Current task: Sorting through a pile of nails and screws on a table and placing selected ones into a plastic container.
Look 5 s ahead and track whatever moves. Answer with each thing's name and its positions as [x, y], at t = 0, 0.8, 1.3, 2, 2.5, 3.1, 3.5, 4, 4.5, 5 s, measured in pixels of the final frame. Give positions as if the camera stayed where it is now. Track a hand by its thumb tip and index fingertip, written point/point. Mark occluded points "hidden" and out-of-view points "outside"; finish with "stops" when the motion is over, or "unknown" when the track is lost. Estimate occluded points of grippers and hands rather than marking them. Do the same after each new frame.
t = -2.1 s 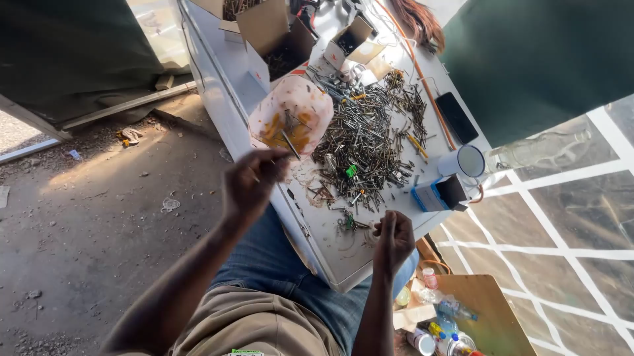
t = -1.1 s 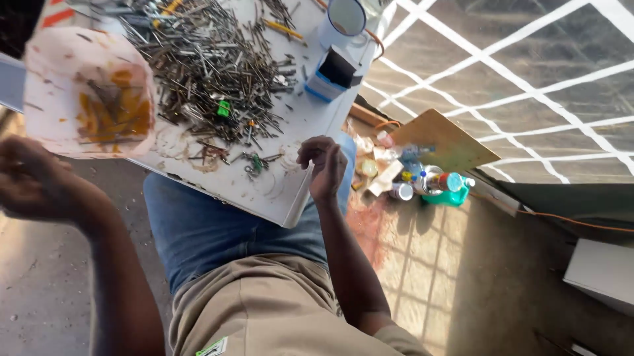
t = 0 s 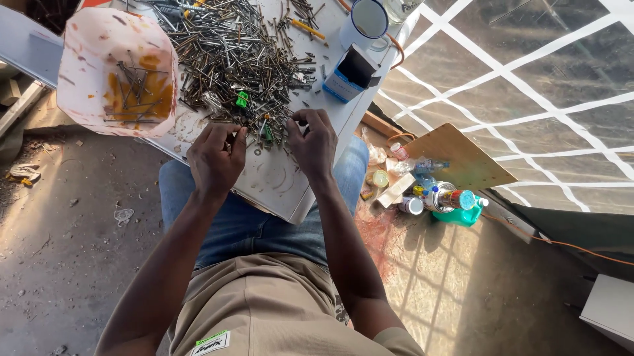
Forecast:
thin metal nail: hidden hidden hidden hidden hidden hidden [248, 76] [235, 74] [65, 66] hidden
roofing nail with wide silver head: [300, 77] [300, 77] [300, 77] hidden hidden hidden hidden hidden hidden [287, 77]
left hand: [242, 127]/[240, 130] [242, 128]/[239, 130] [243, 131]/[239, 131] [243, 129]/[238, 130] [241, 128]/[238, 130] [240, 131]/[238, 130] [240, 132]/[236, 130] [239, 135]/[237, 133] [233, 145]/[229, 152] [239, 135]/[237, 134]
right hand: [291, 120]/[293, 118] [284, 108]/[282, 100] [271, 102]/[272, 102] [261, 92]/[271, 87] [267, 89]/[266, 87] [234, 95]/[227, 86] [246, 79]/[246, 82] [235, 66]/[231, 78] [67, 57]/[86, 76] [268, 81]/[265, 91]

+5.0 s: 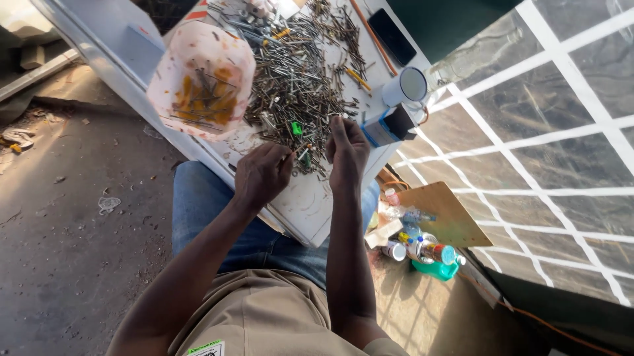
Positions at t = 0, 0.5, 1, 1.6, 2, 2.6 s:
roofing nail with wide silver head: [342, 117] [365, 158] [310, 160] [300, 158] [216, 72] [88, 30]
left hand: [290, 157]/[288, 156] [293, 150]/[292, 151] [306, 173]/[309, 167] [289, 158]/[290, 157] [202, 75]/[199, 75] [83, 33]/[78, 33]
right hand: [337, 119]/[330, 126] [363, 164]/[362, 159] [311, 179]/[312, 177] [308, 180]/[305, 177] [305, 182]/[302, 182] [306, 182]/[302, 184]

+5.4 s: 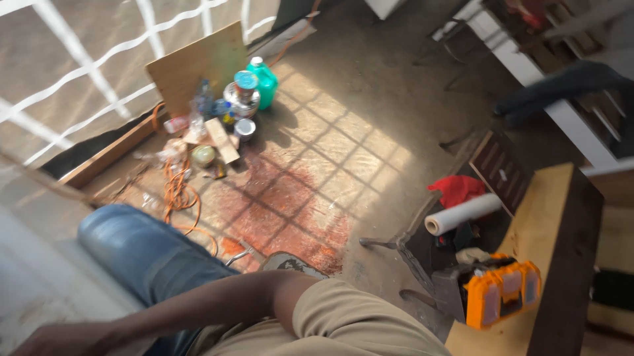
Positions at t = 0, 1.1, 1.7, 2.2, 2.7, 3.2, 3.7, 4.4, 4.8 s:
left hand: [68, 118]/[25, 97] outside outside outside outside outside outside outside outside

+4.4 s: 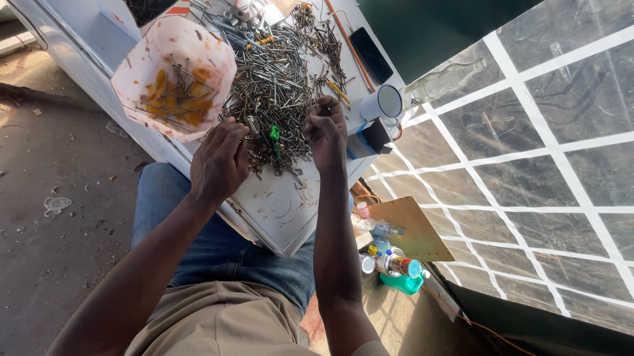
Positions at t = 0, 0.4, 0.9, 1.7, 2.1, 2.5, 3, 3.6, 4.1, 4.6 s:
bunch of thick nails: [322, 109] [298, 103] [323, 114] [284, 100] [318, 108] [284, 84] [292, 83] [281, 82] [301, 98] [293, 98]
right hand: [313, 117]/[320, 102] [290, 108]/[283, 96] [319, 100]/[316, 102] [274, 104]/[278, 100] [318, 99]/[312, 98] [278, 89]/[277, 84] [279, 90]/[281, 83] [273, 92]/[275, 88] [292, 97]/[296, 100] [275, 96]/[284, 103]

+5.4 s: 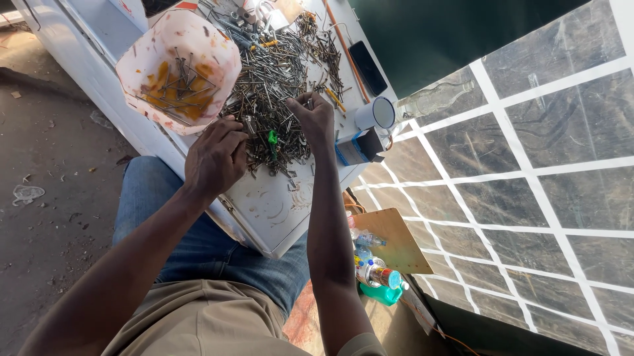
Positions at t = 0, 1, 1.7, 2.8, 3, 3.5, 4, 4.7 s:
bunch of thick nails: [304, 103] [278, 104] [294, 105] [187, 76] stops
clear plastic piece: [250, 126] [250, 126] [250, 126] [250, 126] hidden hidden hidden [260, 106]
right hand: [289, 101]/[294, 104] [261, 108]/[272, 106] [293, 85]/[284, 92] [258, 138]/[263, 123] [254, 130]/[256, 122] [255, 128]/[265, 117] [277, 119]/[274, 117] [274, 105]/[276, 102]

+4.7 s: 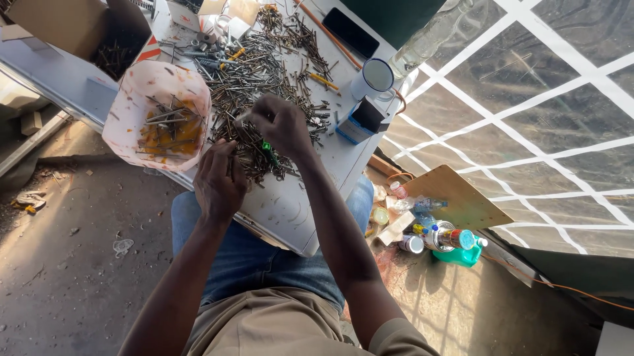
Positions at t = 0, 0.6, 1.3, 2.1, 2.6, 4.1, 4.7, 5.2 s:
clear plastic piece: [244, 119] [294, 62] stops
left hand: [233, 156]/[236, 144] [236, 156]/[239, 150] [235, 156]/[240, 152] [238, 157]/[240, 154] [235, 159]/[240, 154] [277, 162]/[265, 147] [271, 151]/[272, 146] [270, 151]/[272, 141]
right hand: [251, 115]/[251, 111] [319, 135]/[313, 128] [282, 132]/[281, 127] [278, 130]/[278, 127] [253, 92]/[267, 91] [302, 184]/[305, 184] stops

